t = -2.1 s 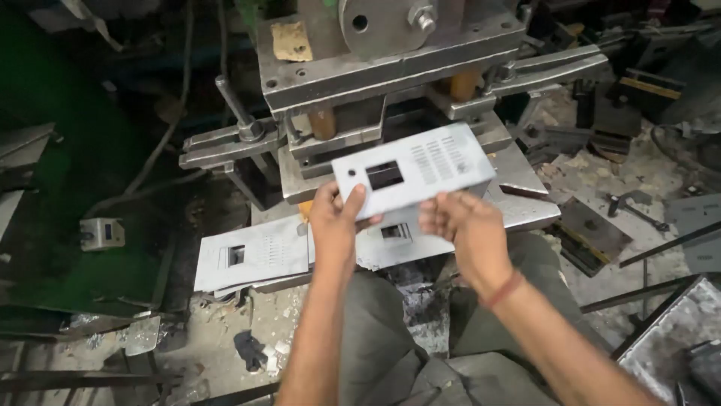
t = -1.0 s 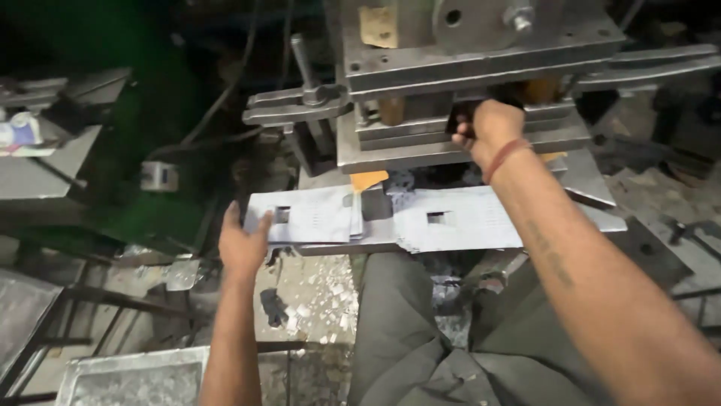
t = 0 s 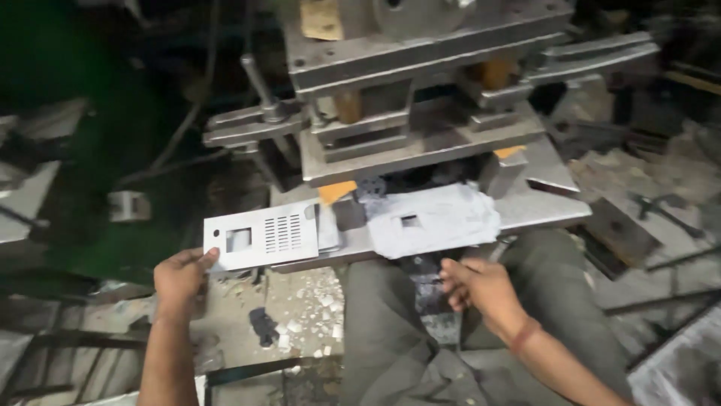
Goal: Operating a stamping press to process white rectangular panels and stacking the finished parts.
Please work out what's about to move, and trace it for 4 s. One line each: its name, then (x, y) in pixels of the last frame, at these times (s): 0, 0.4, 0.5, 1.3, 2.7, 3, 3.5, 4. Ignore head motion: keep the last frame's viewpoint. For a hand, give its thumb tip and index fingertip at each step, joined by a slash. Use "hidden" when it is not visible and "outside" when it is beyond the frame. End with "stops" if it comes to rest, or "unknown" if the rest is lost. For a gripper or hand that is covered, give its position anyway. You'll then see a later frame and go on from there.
white slotted panel: (261, 237) (296, 221) (381, 210) (436, 104) (435, 107) (443, 106) (437, 217) (437, 217)
white slotted panel: hidden hidden (280, 228) (280, 228) (288, 228) (260, 230) (318, 234) (444, 133)
left hand: (212, 253)/(207, 257) (236, 272)/(231, 266) (316, 251)/(313, 245) (388, 243)/(393, 227) (255, 238)/(239, 243) (213, 233)/(209, 235) (256, 265)/(255, 253) (390, 146)/(391, 154)
right hand: (448, 262)/(445, 279) (379, 284)/(367, 254) (405, 245)/(392, 254) (454, 111)/(440, 107) (449, 110)/(433, 112) (458, 111)/(443, 103) (471, 241)/(461, 256) (479, 140)/(472, 150)

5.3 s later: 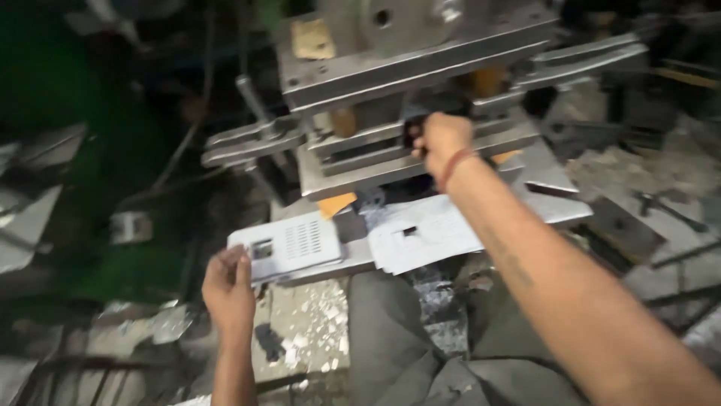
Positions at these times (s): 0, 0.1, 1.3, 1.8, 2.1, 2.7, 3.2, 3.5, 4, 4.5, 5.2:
white slotted panel: (426, 117) (419, 120) (445, 236) (445, 236) (445, 236) (445, 236) (445, 236) hidden hidden hidden hidden
white slotted panel: (285, 245) (285, 245) (401, 217) (445, 117) (437, 114) (426, 126) (451, 175) (460, 223) stops
white slotted panel: hidden hidden (282, 249) (282, 249) (282, 249) (275, 253) (214, 270) (359, 241) (433, 122) (426, 112) (427, 117)
white slotted panel: hidden hidden hidden hidden hidden hidden (316, 236) (316, 236) (316, 236) (316, 236) (267, 245)
left hand: (245, 262)/(241, 251) (241, 264)/(202, 258) (347, 245)/(343, 234) (390, 198)/(393, 189) (371, 266)/(375, 254) (235, 270)/(226, 275) (150, 304)/(152, 305) (296, 277)/(283, 267) (376, 172)/(380, 169) (297, 260)/(300, 249) (208, 271)/(210, 273)
right hand: (434, 125)/(422, 120) (433, 125)/(421, 119) (449, 259)/(437, 248) (445, 126)/(431, 129) (438, 122)/(423, 121) (434, 123)/(421, 121) (471, 211)/(461, 217) (459, 269)/(451, 272) (453, 127)/(440, 131) (436, 121)/(421, 120) (439, 123)/(424, 117)

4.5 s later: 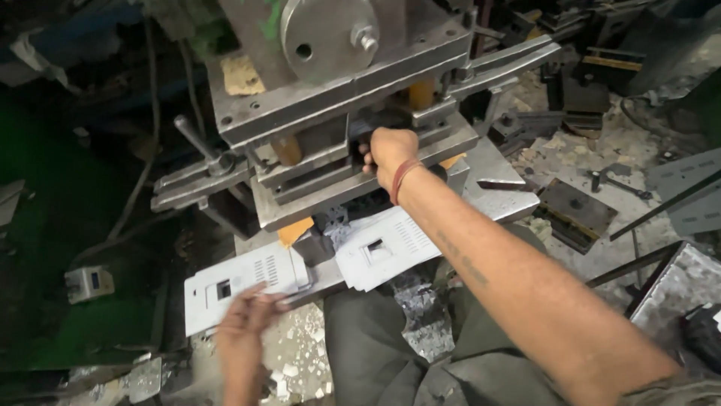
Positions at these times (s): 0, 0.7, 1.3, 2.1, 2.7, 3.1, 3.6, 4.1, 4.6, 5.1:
white slotted panel: (370, 132) (372, 136) (397, 221) (395, 244) (395, 244) (395, 244) (395, 244) hidden hidden hidden
white slotted panel: (241, 284) (221, 293) (207, 306) (362, 160) (372, 135) (370, 136) (364, 138) (388, 257) stops
white slotted panel: hidden hidden (243, 287) (243, 287) (243, 287) (243, 287) (199, 307) (314, 272) (375, 154) (373, 136)
left hand: (263, 298)/(265, 286) (171, 324)/(174, 326) (144, 355)/(149, 353) (300, 193)/(318, 191) (335, 293)/(342, 279) (195, 319)/(178, 308) (144, 348)/(147, 342) (264, 333)/(252, 313) (312, 188)/(335, 184) (296, 298)/(297, 280)
right hand: (381, 140)/(366, 141) (383, 140)/(369, 137) (435, 240)/(428, 246) (389, 155)/(386, 160) (383, 137)/(370, 139) (385, 146)/(370, 141) (388, 136)/(373, 128) (427, 272)/(427, 286) (404, 155)/(395, 158) (386, 144)/(371, 144)

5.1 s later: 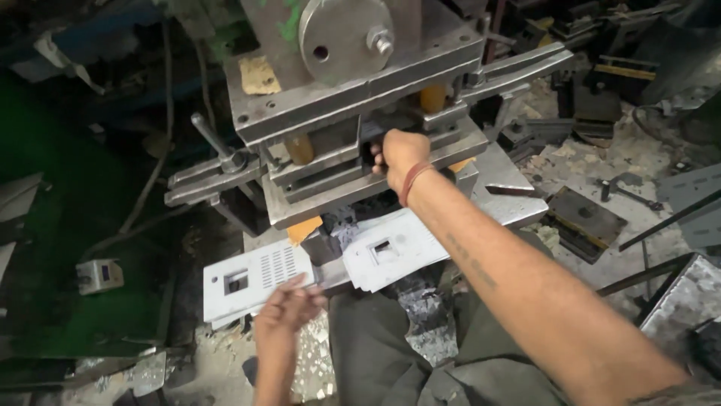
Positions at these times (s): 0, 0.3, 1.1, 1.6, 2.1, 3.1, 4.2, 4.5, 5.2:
white slotted panel: (380, 135) (378, 141) (387, 188) (396, 251) (396, 251) (396, 251) hidden hidden hidden
white slotted panel: (256, 277) (256, 277) (194, 310) (390, 200) (381, 130) (383, 135) (398, 245) stops
white slotted panel: hidden hidden (256, 273) (256, 273) (256, 273) (228, 277) (381, 158) (377, 130) (378, 140)
left hand: (300, 292)/(300, 275) (230, 288)/(186, 292) (133, 368)/(134, 358) (336, 229)/(334, 222) (324, 240)/(330, 228) (187, 294)/(170, 297) (337, 196)/(345, 194) (334, 259)/(340, 246) (228, 291)/(215, 302)
right hand: (392, 144)/(377, 144) (395, 145)/(379, 146) (430, 211)/(421, 214) (430, 222)/(414, 221) (402, 127)/(397, 134) (400, 133)/(383, 139) (417, 159)/(404, 158) (396, 128)/(390, 136) (398, 138)/(384, 141)

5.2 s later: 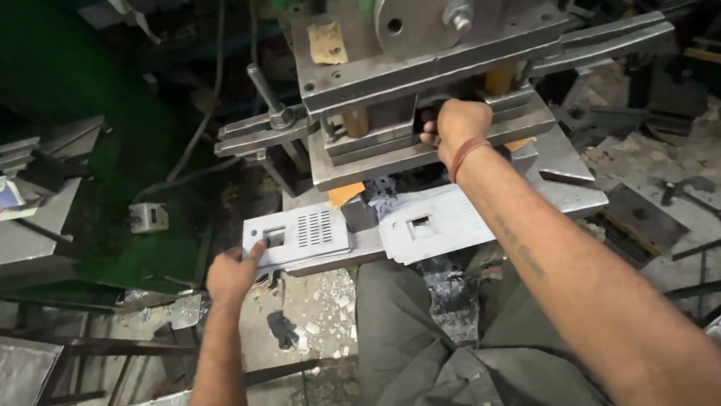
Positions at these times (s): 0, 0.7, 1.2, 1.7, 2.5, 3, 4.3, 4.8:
white slotted panel: (434, 111) (448, 201) (433, 224) (433, 224) (433, 224) (433, 224) hidden hidden
white slotted panel: (295, 233) (258, 247) (441, 144) (438, 126) (432, 102) (420, 105) (434, 229) (434, 229)
white slotted panel: hidden (294, 232) (294, 232) (294, 232) (294, 232) (285, 233) (437, 125) (443, 105)
left hand: (262, 246)/(249, 254) (202, 288)/(204, 279) (387, 165)/(387, 162) (388, 146)/(392, 159) (327, 271)/(336, 258) (255, 241)/(232, 254) (380, 158)/(388, 161) (349, 254)/(357, 243)
right hand: (456, 111)/(440, 113) (485, 228)/(473, 231) (476, 160)/(465, 162) (470, 133)/(466, 138) (445, 108)/(431, 106) (436, 108)/(422, 106) (460, 129)/(452, 132) (454, 108)/(439, 104)

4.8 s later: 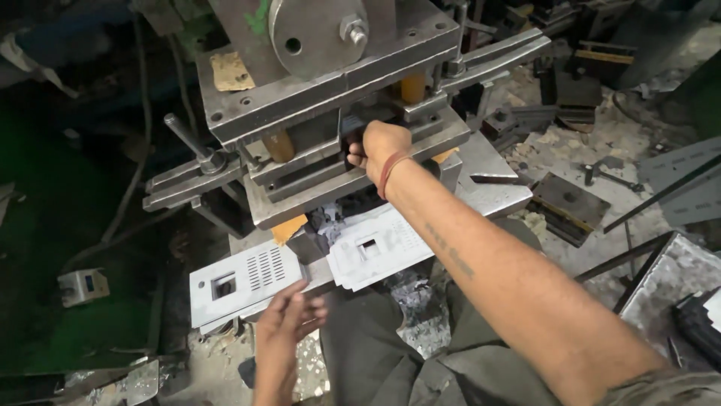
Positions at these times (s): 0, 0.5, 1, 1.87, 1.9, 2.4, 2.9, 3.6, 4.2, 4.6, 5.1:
white slotted panel: (360, 131) (347, 134) (366, 195) (379, 244) (379, 244) (379, 244) (379, 244) hidden hidden hidden hidden
white slotted panel: (244, 281) (233, 282) (165, 318) (355, 129) (355, 128) (354, 130) (353, 133) (376, 243) stops
white slotted panel: hidden hidden (228, 287) (228, 287) (228, 287) (228, 287) (227, 286) (259, 282) (354, 132) (349, 125) (333, 137)
left hand: (295, 294)/(304, 279) (199, 303)/(184, 317) (104, 347)/(110, 344) (314, 211)/(320, 203) (315, 219)/(321, 210) (261, 303)/(263, 289) (198, 299)/(181, 323) (217, 321)/(217, 309) (311, 207)/(323, 201) (264, 299)/(275, 283) (202, 304)/(189, 324)
right hand: (372, 132)/(357, 131) (362, 136)/(346, 128) (403, 216)/(393, 214) (369, 140)/(361, 139) (369, 138)/(360, 136) (365, 133)/(350, 138) (367, 134)/(353, 128) (409, 269)/(406, 279) (373, 140)/(365, 136) (364, 133)/(351, 132) (359, 133)/(347, 129)

